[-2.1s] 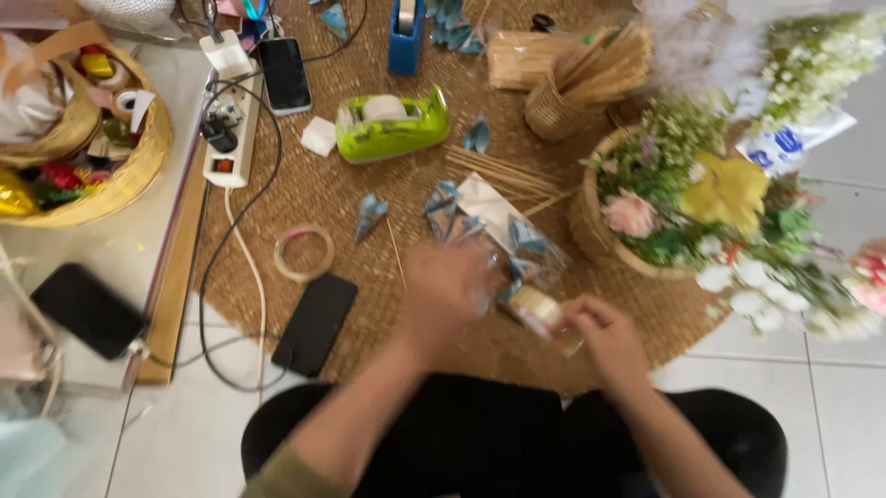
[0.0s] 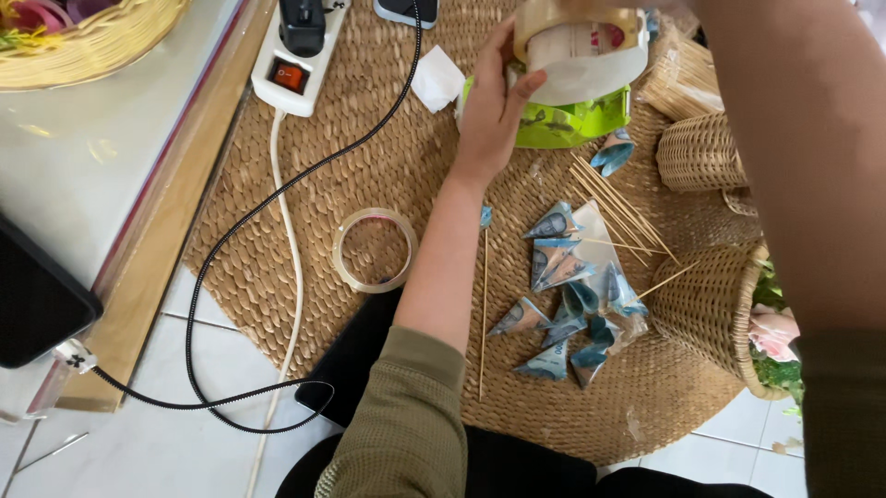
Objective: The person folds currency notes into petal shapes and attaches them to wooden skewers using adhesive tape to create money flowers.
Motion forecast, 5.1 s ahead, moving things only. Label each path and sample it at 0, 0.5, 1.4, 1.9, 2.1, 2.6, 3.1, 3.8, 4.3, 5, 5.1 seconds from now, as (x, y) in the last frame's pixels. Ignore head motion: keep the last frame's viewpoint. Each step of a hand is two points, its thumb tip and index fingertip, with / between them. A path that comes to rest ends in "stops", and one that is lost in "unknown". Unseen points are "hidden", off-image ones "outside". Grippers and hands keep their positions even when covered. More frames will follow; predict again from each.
wide roll of clear tape: (576, 30) (581, 29) (565, 35) (596, 53) (605, 64) (601, 52) (584, 91) (564, 94) stops
left hand: (539, 80)/(520, 23) (545, 83)/(538, 59) (526, 79)/(502, 18) (569, 83)/(560, 42) (572, 91)/(572, 41) (568, 85)/(568, 38) (583, 129)/(590, 48) (573, 143)/(596, 85) (556, 145)/(585, 75) (548, 146)/(585, 69) (549, 147)/(587, 68)

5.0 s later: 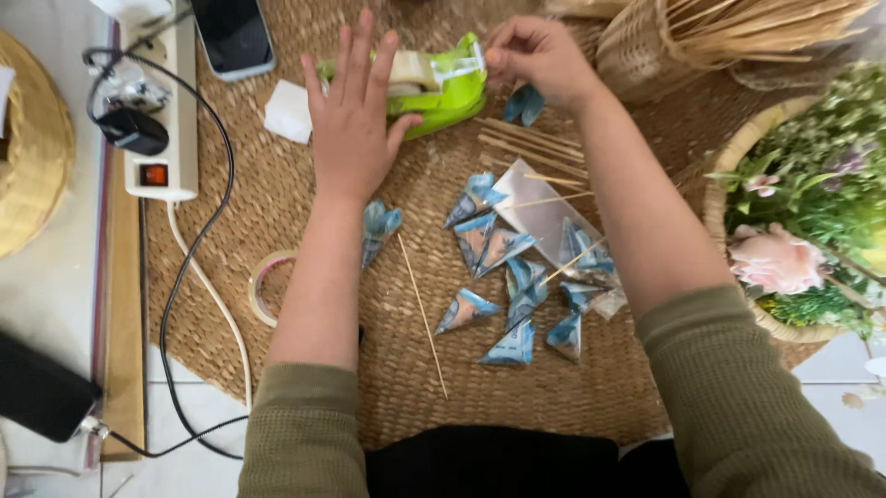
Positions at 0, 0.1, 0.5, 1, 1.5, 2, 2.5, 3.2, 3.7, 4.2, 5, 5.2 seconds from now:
green tape dispenser: (408, 91) (408, 88) (384, 109) (395, 122) (360, 235) (383, 289) (391, 335) (404, 333) (405, 304) stops
wide roll of clear tape: (404, 72) (404, 72) (367, 89) (389, 96) (338, 195) (392, 267) (388, 327) (399, 326) (405, 307) stops
left hand: (423, 124)/(394, 41) (424, 125)/(392, 40) (356, 147)/(282, 86) (359, 158)/(375, 52) (269, 273)/(285, 191) (355, 259)/(402, 243) (343, 311)/(403, 294) (363, 302)/(433, 281) (425, 392)/(403, 373) (418, 394)/(404, 390) (415, 405)/(407, 393) (457, 433)/(446, 420)
right hand: (478, 59)/(487, 57) (481, 60)/(494, 63) (457, 116)/(474, 119) (453, 171)/(479, 125) (433, 305)/(479, 261) (410, 358)/(448, 358) (411, 426)/(437, 422) (431, 424)/(434, 424) (426, 390)/(430, 393) (418, 395)/(431, 407) (536, 438)/(533, 426) (662, 413)/(656, 396)

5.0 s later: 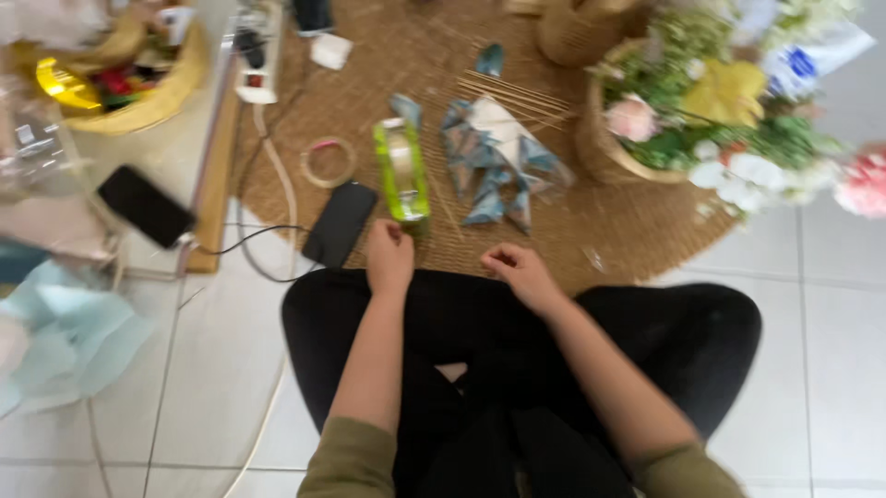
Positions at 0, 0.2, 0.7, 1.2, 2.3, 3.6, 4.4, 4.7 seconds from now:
wooden skewer: (446, 202) (446, 202) (446, 202) (446, 202) (446, 202) (455, 197) (439, 251) (440, 252)
folded blue banknote petals: hidden hidden hidden hidden hidden (367, 197) (390, 185) (398, 187)
left hand: (405, 246)/(400, 239) (434, 263)/(426, 256) (442, 276)/(432, 264) (508, 281)/(511, 269) (530, 262)/(529, 262) (385, 220)/(386, 216) (404, 222)/(408, 199) (407, 221)/(408, 198)
right hand: (489, 268)/(488, 266) (579, 259)/(578, 256) (596, 278)/(602, 276) (617, 255)/(627, 252) (548, 236)/(552, 229) (481, 248)/(486, 247) (472, 299)/(467, 295) (472, 297)/(467, 295)

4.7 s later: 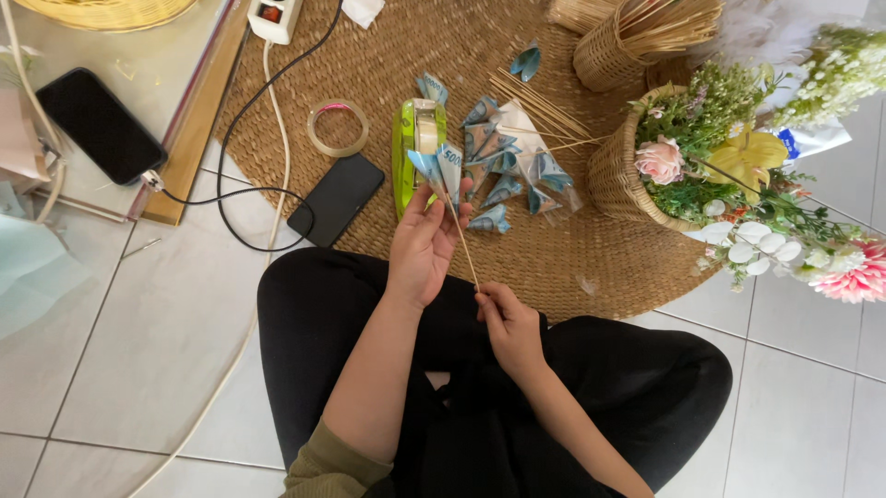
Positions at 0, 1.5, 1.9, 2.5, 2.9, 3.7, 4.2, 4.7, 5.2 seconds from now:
wooden skewer: (465, 249) (457, 261) (458, 266) (464, 273) (464, 271) (466, 270) (464, 266) (465, 267) (457, 268)
folded blue banknote petals: (438, 169) (420, 171) (422, 172) (447, 179) (445, 176) (444, 170) (447, 160) (447, 161) (438, 161)
left hand: (441, 208)/(445, 183) (442, 213)/(422, 180) (442, 215)/(419, 187) (458, 220)/(435, 202) (456, 220)/(436, 200) (456, 213)/(434, 193) (445, 209)/(434, 191) (448, 211)/(438, 192) (451, 216)/(429, 190)
right hand: (483, 302)/(477, 298) (475, 316)/(467, 302) (469, 317)/(464, 300) (462, 286)/(465, 260) (461, 286)/(464, 258) (465, 288)/(467, 263) (464, 283)/(466, 257) (465, 282)/(467, 256) (457, 281)/(460, 254)

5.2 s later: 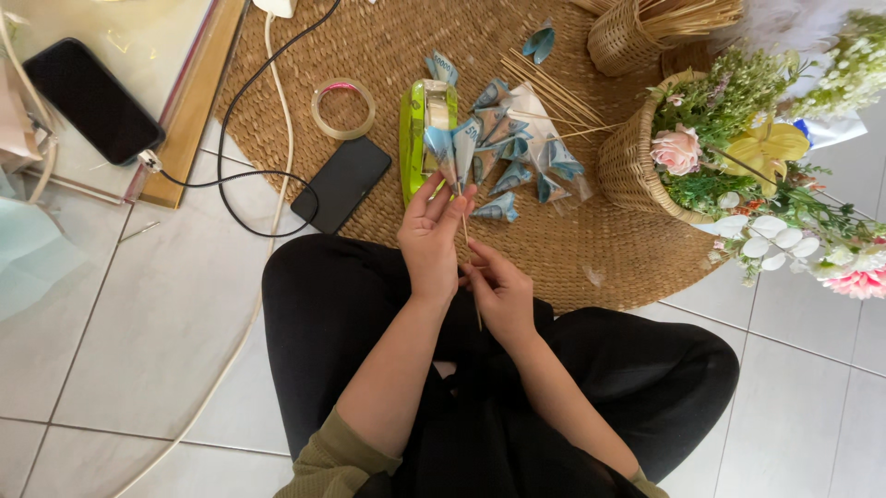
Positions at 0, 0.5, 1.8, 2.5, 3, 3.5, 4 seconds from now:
wooden skewer: (469, 260) (431, 249) (429, 248) (430, 249) (436, 262) (453, 269) (455, 284)
folded blue banknote petals: (453, 149) (379, 134) (377, 135) (383, 136) (387, 141) (439, 153) (464, 158)
left hand: (466, 207)/(442, 179) (406, 194)/(379, 167) (405, 194)/(379, 169) (408, 194)/(381, 168) (412, 201)/(385, 174) (450, 211)/(426, 180) (470, 222)/(449, 186)
right hand: (469, 273)/(472, 246) (454, 189)/(458, 184) (442, 220)/(446, 223) (434, 216)/(443, 226) (445, 238)/(453, 241) (494, 237)/(482, 217) (471, 226)/(459, 197)

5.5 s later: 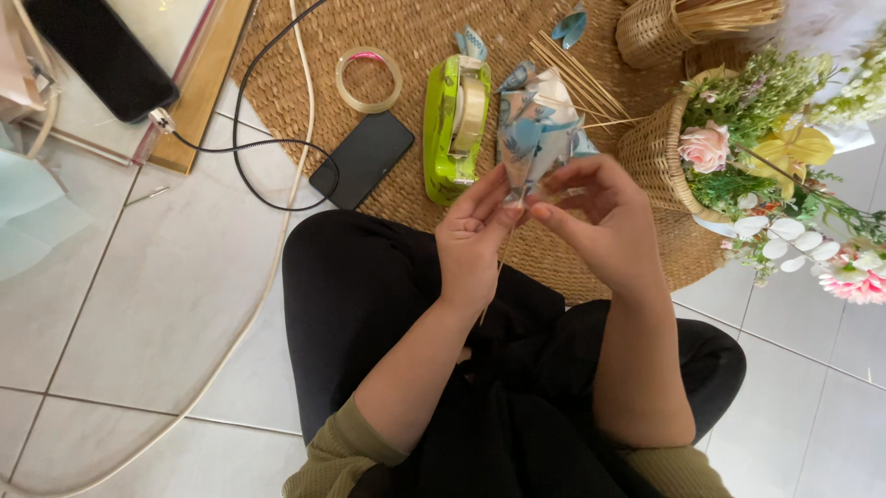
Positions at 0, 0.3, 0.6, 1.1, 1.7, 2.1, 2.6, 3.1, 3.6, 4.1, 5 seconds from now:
wooden skewer: (496, 270) (506, 270) (508, 279) (516, 267) (520, 255) (509, 280) (507, 273) (527, 229) (528, 233) (529, 236) (597, 336)
folded blue banknote petals: (533, 149) (538, 153) (543, 155) (555, 164) (561, 167) (567, 165) (562, 166) (566, 169) (562, 172) (560, 176) (693, 240)
left hand: (520, 214)/(501, 173) (525, 215)/(507, 174) (527, 218)/(509, 178) (534, 226)/(520, 181) (538, 230)/(523, 184) (539, 237)/(529, 185) (540, 227)/(517, 186) (531, 227)/(519, 184) (531, 223)/(519, 187) (530, 217)/(509, 180) (633, 281)/(611, 273)
right hand: (528, 218)/(559, 187) (524, 214)/(542, 200) (526, 211)/(543, 204) (535, 218)/(554, 210) (543, 219)/(561, 210) (543, 222)/(564, 214) (539, 223)/(558, 222) (537, 220)/(556, 217) (535, 225)/(553, 223) (538, 234)/(554, 231) (645, 308)/(659, 302)

